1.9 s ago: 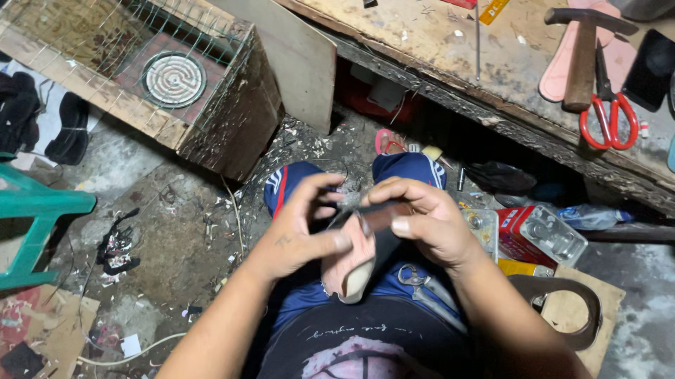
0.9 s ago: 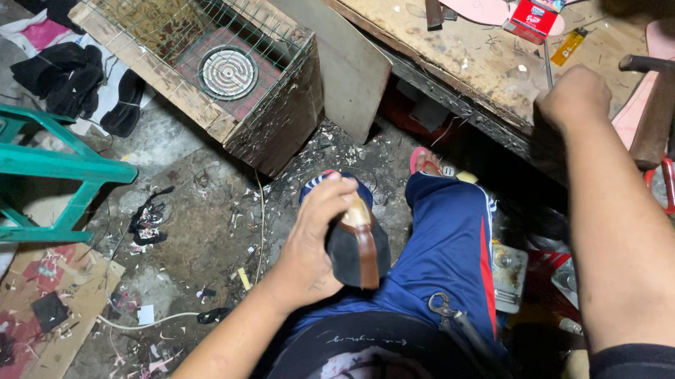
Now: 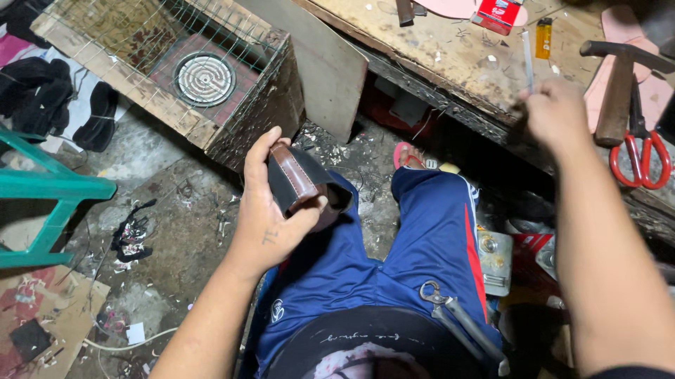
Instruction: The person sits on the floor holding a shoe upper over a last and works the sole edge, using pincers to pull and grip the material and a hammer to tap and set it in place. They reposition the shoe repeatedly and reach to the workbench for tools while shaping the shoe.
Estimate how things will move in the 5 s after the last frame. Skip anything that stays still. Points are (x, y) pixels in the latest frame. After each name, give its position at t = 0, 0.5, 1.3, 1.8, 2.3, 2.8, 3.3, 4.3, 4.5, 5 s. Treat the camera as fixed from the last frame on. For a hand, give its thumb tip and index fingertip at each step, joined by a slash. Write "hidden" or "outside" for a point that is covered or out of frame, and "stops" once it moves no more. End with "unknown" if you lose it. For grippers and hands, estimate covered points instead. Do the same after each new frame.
black and brown shoe upper on a wooden last: (304, 184) (336, 210) (367, 246) (374, 228) (357, 206) (380, 233) (350, 208) (369, 237) (376, 247) (383, 220)
thin steel blade knife: (529, 76) (380, 231) (401, 237) (415, 241) (404, 255) (403, 277) (406, 258) (407, 262) (406, 276) (420, 244)
left hand: (318, 206)/(274, 133) (348, 235)/(314, 160) (374, 260)/(355, 191) (372, 246)/(361, 180) (356, 229)/(347, 158) (375, 246)/(370, 187) (360, 227)/(333, 163) (366, 257)/(359, 189) (373, 262)/(371, 196) (381, 232)/(384, 175)
right hand: (518, 75)/(517, 90) (392, 245)/(376, 221) (416, 263)/(405, 249) (430, 272)/(412, 253) (424, 283)/(405, 264) (417, 289)/(399, 276) (422, 281)/(405, 265) (417, 268)/(401, 265) (415, 278)/(399, 276) (410, 250)/(411, 231)

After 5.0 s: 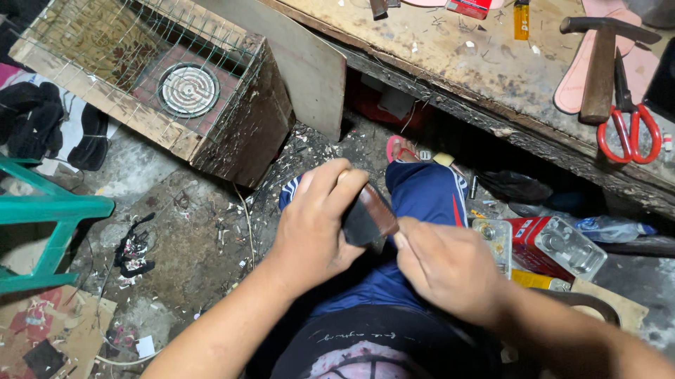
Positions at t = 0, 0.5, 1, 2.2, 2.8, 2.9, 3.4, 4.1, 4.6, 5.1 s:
black and brown shoe upper on a wooden last: (367, 218) (347, 160) (346, 236) (358, 219) (377, 255) (376, 251) (380, 234) (343, 244) (309, 192) (336, 208)
thin steel blade knife: (406, 239) (417, 209) (538, 76) (531, 95) stops
metal pincers with grey handles: hidden (443, 312) (443, 312) (443, 312) (443, 312) (443, 312) (443, 312) (446, 307) (447, 304) (379, 274)
left hand: (367, 230)/(363, 173) (359, 184)/(341, 114) (356, 261)/(346, 196) (350, 217)/(351, 182) (353, 237)/(357, 230) (351, 230)/(353, 227) (357, 227)/(348, 201) (337, 216)/(340, 171) (330, 219)/(297, 145) (348, 233)/(328, 164)
right hand: (398, 246)/(397, 227) (434, 232)/(427, 229) (522, 92)/(535, 81) (389, 232)/(389, 218) (412, 225)/(404, 221) (412, 218)/(404, 213) (414, 194)/(407, 196) (364, 244)/(362, 223) (436, 316)/(455, 299) (386, 295)/(363, 272)

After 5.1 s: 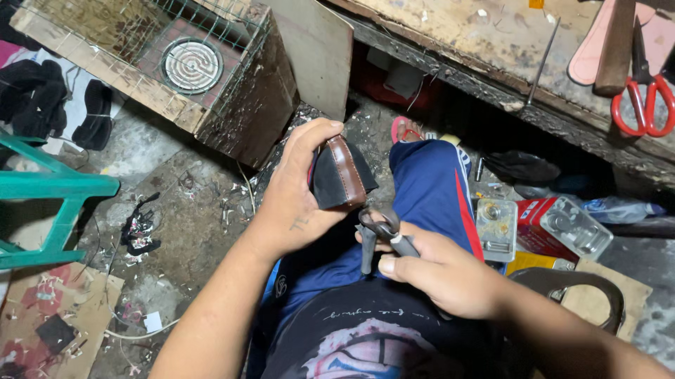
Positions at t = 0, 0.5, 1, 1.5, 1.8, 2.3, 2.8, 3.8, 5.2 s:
black and brown shoe upper on a wooden last: (342, 175) (364, 199) (335, 116) (421, 167) (406, 178) (403, 180) (404, 183) (371, 217) (381, 186)
metal pincers with grey handles: (384, 238) (410, 241) (371, 140) (447, 233) (445, 247) (447, 238) (446, 241) (442, 287) hidden
left hand: (353, 202)/(335, 128) (371, 212)/(361, 148) (348, 132)/(314, 64) (433, 185)/(451, 144) (439, 198)/(453, 165) (436, 194)/(450, 166) (439, 201)/(448, 160) (368, 177)/(395, 157) (384, 220)/(378, 183)
right hand: (390, 264)/(367, 243) (409, 268)/(402, 257) (359, 150)/(377, 133) (441, 221)/(425, 206) (437, 244)/(420, 227) (434, 241)/(419, 223) (443, 230)/(418, 218) (435, 288)/(442, 258) (397, 221)/(414, 183)

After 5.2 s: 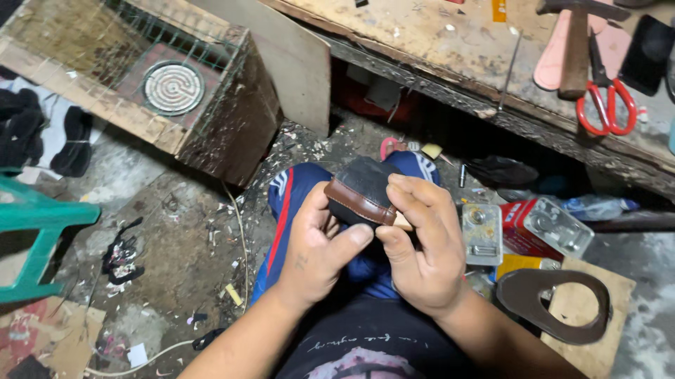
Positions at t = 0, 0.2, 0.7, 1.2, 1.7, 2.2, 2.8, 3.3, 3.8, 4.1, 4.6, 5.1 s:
black and brown shoe upper on a wooden last: (364, 195) (378, 203) (355, 196) (348, 232) (364, 219) (367, 185) (363, 198) (359, 200) (362, 192) (363, 189) (368, 192) (368, 189)
metal pincers with grey handles: hidden (411, 291) (411, 291) (411, 291) (411, 291) (416, 285) (439, 245) (415, 219) (402, 210) (397, 203) (412, 183) (450, 202)
left hand: (369, 228)/(361, 192) (384, 233)/(375, 198) (332, 191)/(341, 188) (328, 169)/(355, 180) (325, 197)/(347, 186) (358, 202)/(354, 167) (368, 218)/(375, 185) (371, 223)/(377, 191) (367, 212)/(372, 180) (379, 191)/(372, 174) (379, 196)/(364, 187) (390, 183)/(401, 133)
right hand: (382, 228)/(395, 189) (396, 235)/(411, 202) (373, 249)/(392, 194) (384, 210)/(372, 196) (392, 208)/(398, 215) (401, 288)/(410, 253) (423, 260)/(408, 239) (411, 235)/(414, 214) (406, 233)/(409, 219) (402, 226)/(407, 218) (403, 236)/(402, 206) (425, 232)/(430, 220)

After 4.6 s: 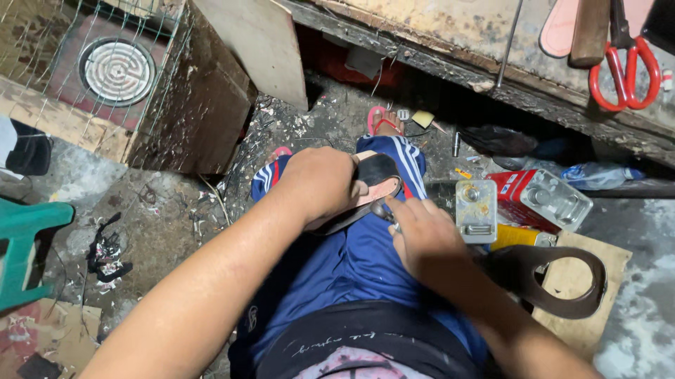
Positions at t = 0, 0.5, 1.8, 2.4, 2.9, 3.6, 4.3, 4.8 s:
black and brown shoe upper on a wooden last: (350, 187) (349, 189) (344, 201) (353, 186) (347, 190) stops
metal pincers with grey handles: (390, 215) (430, 215) (346, 249) (341, 230) (390, 240) (395, 212) (400, 214) (404, 210)
left hand: (363, 193)/(346, 182) (373, 182)/(383, 121) (300, 236)/(306, 202) (319, 212)/(317, 172) (307, 226)/(306, 180) (328, 225)/(326, 170) (348, 217)/(355, 170) (361, 201)/(364, 168)
right hand: (391, 234)/(389, 202) (415, 227)/(420, 211) (347, 265)/(350, 238) (350, 248)/(356, 230) (380, 232)/(365, 220) (387, 227)/(387, 222) (393, 235)/(387, 227) (402, 223)/(402, 206)

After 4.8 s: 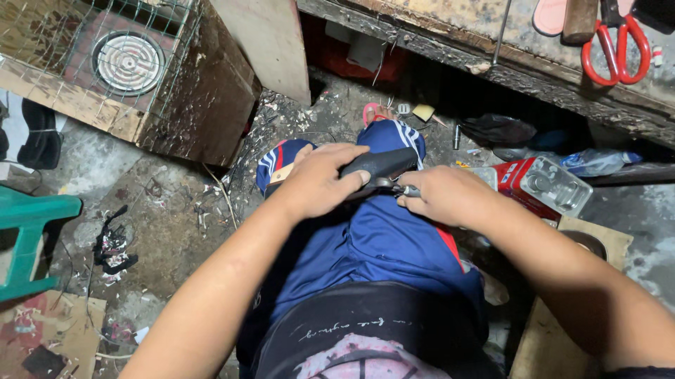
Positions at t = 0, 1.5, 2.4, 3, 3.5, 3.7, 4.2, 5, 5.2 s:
black and brown shoe upper on a wooden last: (353, 172) (342, 175) (345, 165) (350, 165) (353, 160) (355, 164) (355, 157) (359, 157) (362, 158)
metal pincers with grey handles: (405, 191) (389, 233) (361, 203) (362, 204) (370, 192) (372, 199) (380, 184) (389, 183) (393, 185)
left hand: (363, 179)/(366, 149) (378, 185)/(355, 163) (321, 214)/(327, 159) (328, 215)/(328, 159) (337, 194)/(330, 148) (339, 196)/(331, 150) (347, 185)/(335, 139) (358, 180)/(346, 137) (361, 182)/(349, 138)
right hand: (403, 203)/(403, 188) (403, 235)/(401, 228) (369, 218)/(375, 183) (375, 218)/(382, 207) (387, 206)/(389, 195) (385, 210)/(391, 201) (401, 196)/(402, 186) (402, 190)/(403, 177) (405, 199)/(414, 185)

